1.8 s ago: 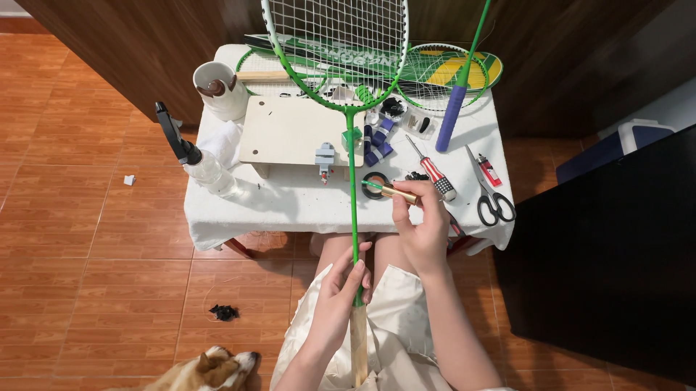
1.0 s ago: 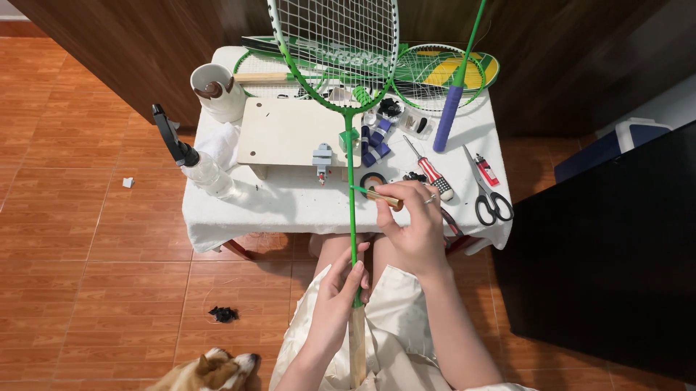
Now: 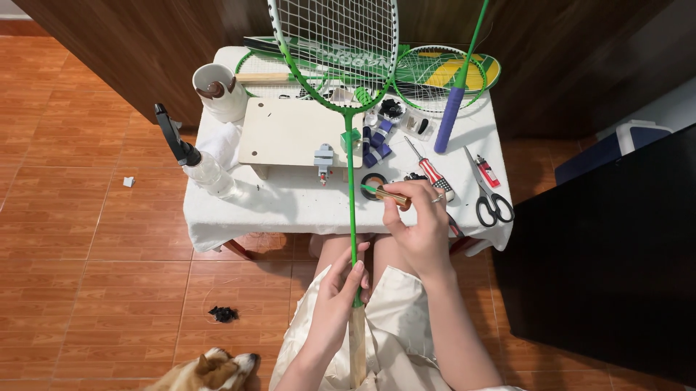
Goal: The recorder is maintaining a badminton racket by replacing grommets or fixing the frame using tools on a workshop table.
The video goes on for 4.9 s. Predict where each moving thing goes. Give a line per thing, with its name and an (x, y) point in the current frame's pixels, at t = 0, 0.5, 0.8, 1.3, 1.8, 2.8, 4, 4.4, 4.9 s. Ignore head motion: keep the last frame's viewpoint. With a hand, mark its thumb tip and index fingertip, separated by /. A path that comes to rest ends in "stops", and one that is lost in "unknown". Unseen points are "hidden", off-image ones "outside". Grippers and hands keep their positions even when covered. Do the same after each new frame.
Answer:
green and white badminton racket with bare wooden handle: (350, 157) (350, 157) (351, 157) (348, 157) (350, 158) (289, 127) (312, 99) (316, 97) (320, 95)
gold-capped green nail polish brush: (389, 195) (390, 193) (391, 194) (393, 198) (393, 197) (384, 138) (351, 120) (357, 116) (392, 119)
left hand: (361, 265)/(369, 245) (361, 266)/(370, 246) (362, 266)/(370, 247) (353, 264)/(372, 249) (353, 263)/(373, 250) (337, 268)/(329, 252) (343, 222)/(341, 226) (345, 225)/(343, 228) (338, 228)/(343, 222)
right hand: (386, 199)/(390, 189) (390, 196)/(394, 185) (394, 195)/(397, 186) (398, 200)/(400, 191) (396, 200)/(400, 192) (394, 138)/(396, 129) (346, 123)/(353, 118) (352, 120)/(357, 115) (394, 121)/(394, 116)

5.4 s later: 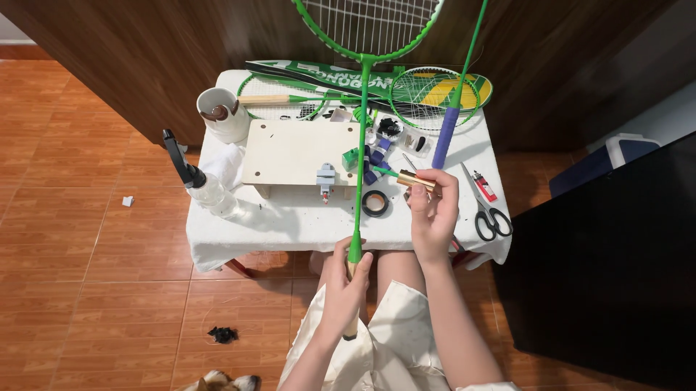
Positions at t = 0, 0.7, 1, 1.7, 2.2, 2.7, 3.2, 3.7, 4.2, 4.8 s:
green and white badminton racket with bare wooden handle: (363, 117) (363, 127) (366, 127) (363, 128) (358, 131) (359, 131) (361, 129) (360, 128) (370, 129) (363, 127)
gold-capped green nail polish brush: (410, 180) (396, 179) (398, 177) (397, 179) (397, 179) (398, 179) (400, 180) stops
left hand: (370, 256)/(363, 241) (369, 260)/(377, 253) (370, 261)/(378, 255) (368, 262)/(378, 256) (364, 261)/(378, 258) (363, 261)/(377, 258) (366, 262)/(377, 257) (362, 261)/(373, 253) (358, 258)/(367, 249) (354, 257)/(361, 247)
right hand: (415, 187)/(419, 175) (402, 184)/(407, 174) (403, 182)/(408, 173) (403, 184)/(406, 174) (402, 184)/(404, 174) (402, 183)/(404, 174) (406, 185)/(409, 175) stops

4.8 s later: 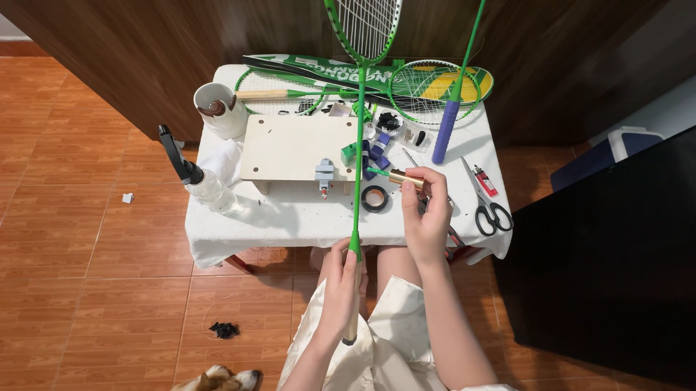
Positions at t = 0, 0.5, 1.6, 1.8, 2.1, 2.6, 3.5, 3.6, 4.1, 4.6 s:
green and white badminton racket with bare wooden handle: (360, 122) (356, 121) (370, 120) (367, 122) (367, 122) (368, 121) (367, 123) (366, 123) (362, 126) (371, 131)
left hand: (352, 253)/(360, 243) (357, 255)/(356, 241) (364, 258)/(357, 243) (361, 258)/(360, 242) (356, 256)/(363, 243) (356, 256)/(363, 242) (348, 257)/(370, 249) (347, 257)/(371, 249) (348, 260)/(369, 256) (356, 268)/(365, 261)
right hand: (405, 184)/(409, 174) (409, 184)/(414, 173) (405, 186)/(409, 175) (409, 185)/(414, 174) (404, 185)/(408, 174) (406, 184)/(410, 172) (412, 183)/(414, 173) (414, 183)/(416, 172) (420, 182)/(421, 172) (408, 185)/(411, 174)

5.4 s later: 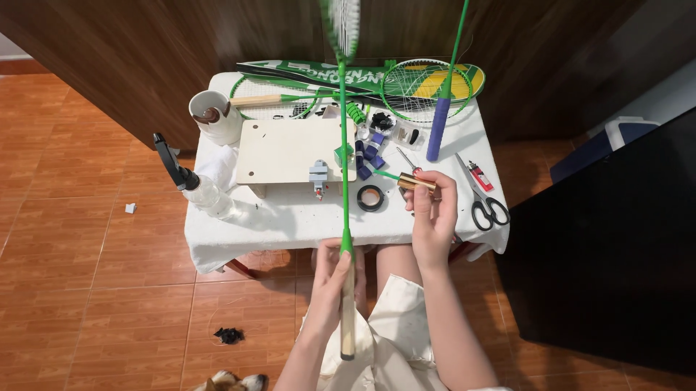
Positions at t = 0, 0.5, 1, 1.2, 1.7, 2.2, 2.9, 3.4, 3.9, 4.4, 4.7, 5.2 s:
green and white badminton racket with bare wooden handle: (344, 117) (350, 114) (370, 111) (371, 111) (371, 113) (371, 113) (360, 123) (362, 122) (361, 122) (356, 120) (359, 116) (369, 113)
gold-capped green nail polish brush: (410, 182) (395, 191) (394, 189) (394, 188) (396, 187) (400, 186) (391, 195) (393, 192) (402, 189) (403, 186) (399, 191) (391, 203)
left hand: (346, 253)/(354, 247) (359, 255)/(345, 243) (365, 257)/(348, 243) (366, 258)/(349, 243) (366, 258)/(350, 244) (365, 259)/(350, 244) (360, 258)/(346, 242) (358, 258)/(345, 240) (354, 257)/(349, 241) (339, 248)/(361, 241) (350, 253)/(355, 241) (356, 254)/(357, 241)
right hand: (420, 187)/(420, 177) (412, 184)/(414, 204) (409, 184)/(415, 204) (407, 185)/(415, 203) (409, 184)/(414, 202) (415, 183)/(419, 201) (395, 196)/(402, 189) (394, 194)/(402, 186) (407, 194)/(413, 187) (414, 189)/(416, 180) (398, 198)/(404, 185) (393, 210)/(401, 199)

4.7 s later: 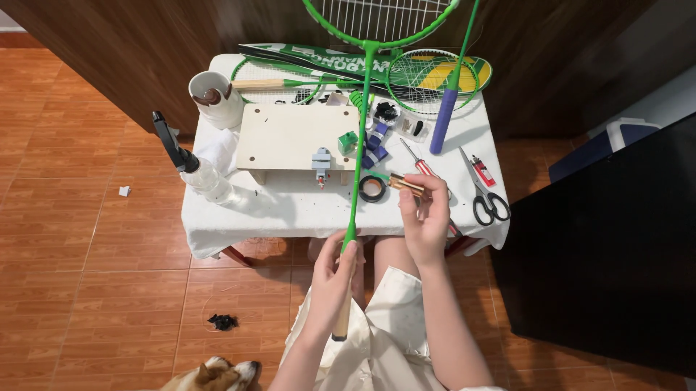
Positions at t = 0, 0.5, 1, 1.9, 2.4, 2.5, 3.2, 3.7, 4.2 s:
gold-capped green nail polish brush: (403, 185) (396, 196) (396, 196) (392, 194) (390, 190) (389, 188) (392, 190) (394, 192) (391, 186)
right hand: (402, 192)/(409, 179) (397, 204)/(406, 193) (400, 203)/(409, 194) (396, 202)/(403, 192) (403, 188)/(398, 191) (402, 187)/(398, 191) (403, 189)/(401, 193) (405, 190)/(403, 195) (400, 185)/(403, 189)

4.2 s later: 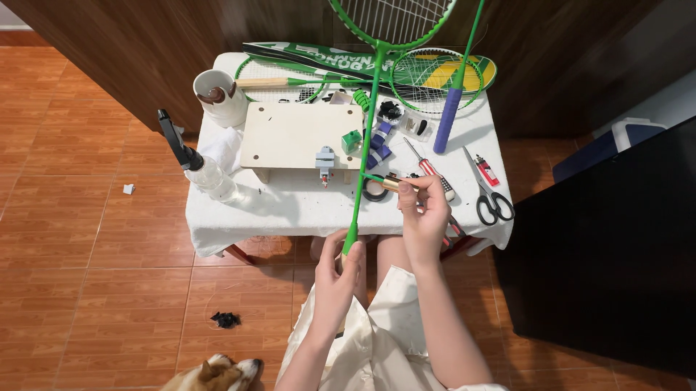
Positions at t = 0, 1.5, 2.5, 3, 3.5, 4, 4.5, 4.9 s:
green and white badminton racket with bare wooden handle: (372, 106) (357, 104) (321, 63) (348, 79) (359, 87) (360, 93) (367, 93) (369, 95)
gold-capped green nail polish brush: (393, 185) (417, 187) (373, 292) (409, 199) (399, 175) (402, 169) (397, 169) (397, 169)
left hand: (359, 247)/(357, 234) (346, 238)/(363, 230) (371, 211)/(374, 191) (367, 224)/(362, 228) (376, 236)/(372, 241) (374, 236)/(369, 244) stops
right hand: (402, 183)/(404, 187) (430, 191)/(426, 187) (383, 284)/(371, 285) (421, 208)/(415, 198) (399, 184)/(409, 172) (405, 178)/(413, 165) stops

